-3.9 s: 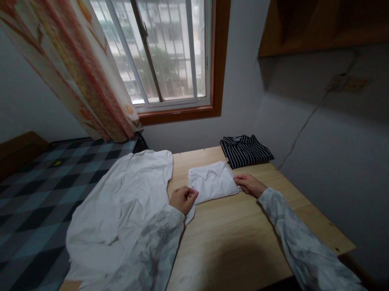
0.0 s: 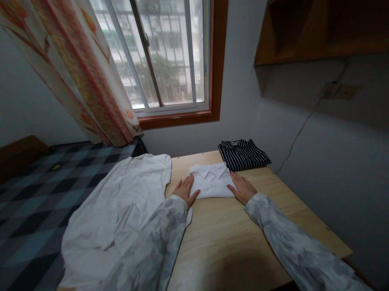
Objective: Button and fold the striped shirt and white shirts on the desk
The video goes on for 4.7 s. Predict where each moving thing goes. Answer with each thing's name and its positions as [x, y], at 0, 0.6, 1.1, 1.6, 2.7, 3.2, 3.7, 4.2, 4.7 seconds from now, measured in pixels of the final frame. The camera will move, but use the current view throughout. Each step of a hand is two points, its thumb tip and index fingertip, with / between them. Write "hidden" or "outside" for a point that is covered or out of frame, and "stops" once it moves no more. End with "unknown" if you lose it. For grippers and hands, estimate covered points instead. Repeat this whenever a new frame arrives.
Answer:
folded white shirt: [211, 181] [210, 181] [215, 166] [245, 153] [247, 156] stops
white long-sleeved shirt: [119, 210] [119, 210] [119, 210] [119, 210] [119, 210] [119, 210] [132, 212] [117, 212] [132, 213]
left hand: [198, 190]/[194, 176] [193, 188]/[189, 177] [192, 187]/[188, 177] [192, 188]/[188, 178] [192, 190]/[189, 178] [184, 187]/[182, 178] [126, 195]/[122, 196] [162, 188]/[160, 190] unknown
right hand: [228, 185]/[229, 174] [220, 173]/[222, 171] [225, 155]/[225, 151] [250, 148]/[253, 148] [227, 164]/[228, 155] [223, 187]/[220, 178] [223, 187]/[220, 179] [214, 190]/[211, 183] [162, 187]/[168, 185]

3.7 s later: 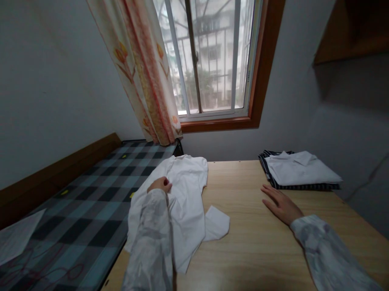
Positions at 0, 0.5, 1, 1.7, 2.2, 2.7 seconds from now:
white long-sleeved shirt: [175, 202] [166, 199] [176, 203] [191, 199] [219, 204] [220, 205]
left hand: [170, 186]/[167, 186] [200, 187]/[198, 188] unknown
right hand: [264, 201]/[260, 190] [253, 201]/[250, 193] [200, 186]/[204, 185] [219, 170]/[222, 175] [264, 173]/[262, 176] [255, 171]/[252, 170]

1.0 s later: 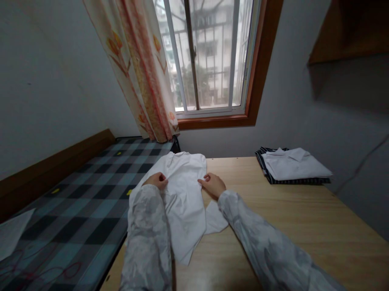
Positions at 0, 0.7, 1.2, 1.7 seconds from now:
white long-sleeved shirt: [176, 198] [192, 194] [220, 197] [221, 199]
right hand: [199, 181]/[203, 180] [218, 165]/[222, 170] [262, 168]/[260, 171] [254, 166]/[250, 165]

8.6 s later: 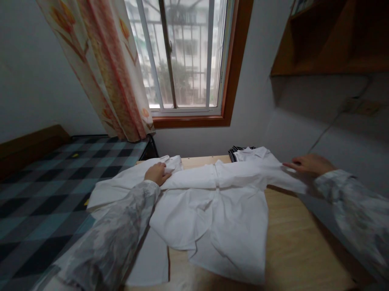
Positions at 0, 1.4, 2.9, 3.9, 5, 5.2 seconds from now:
left hand: [171, 173]/[167, 168] [187, 174]/[189, 175] [209, 170]/[210, 170] [209, 171]/[211, 170] [208, 166]/[207, 169] [208, 165]/[207, 169]
right hand: [280, 166]/[291, 170] [222, 169]/[224, 170] [218, 163]/[217, 166] [212, 170]/[212, 165] [211, 168]/[215, 166] [210, 169]/[213, 169]

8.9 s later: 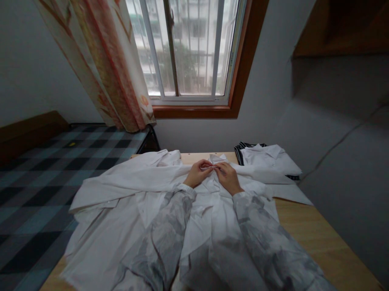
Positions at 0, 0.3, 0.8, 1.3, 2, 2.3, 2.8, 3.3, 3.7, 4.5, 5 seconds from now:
white long-sleeved shirt: [213, 218] [213, 218] [213, 218] [214, 219] [214, 219] [213, 220] [214, 220] [214, 218] [214, 217] [215, 222] [219, 226]
left hand: [215, 168]/[212, 166] [214, 167]/[212, 166] [213, 166]/[211, 166] [215, 168]/[213, 167] [214, 168]/[212, 167] [214, 167]/[213, 167] [215, 169]/[215, 167] [208, 163]/[208, 163] [212, 163]/[209, 161] [211, 162]/[208, 161] [213, 189]/[212, 186]
right hand: [215, 168]/[212, 168] [215, 168]/[211, 167] [215, 168]/[213, 166] [218, 168]/[213, 167] [214, 168]/[214, 167] [215, 167]/[214, 167] [220, 168]/[217, 168] [213, 171]/[208, 169] [215, 171]/[209, 161] [219, 189]/[217, 183] [224, 185]/[221, 182]

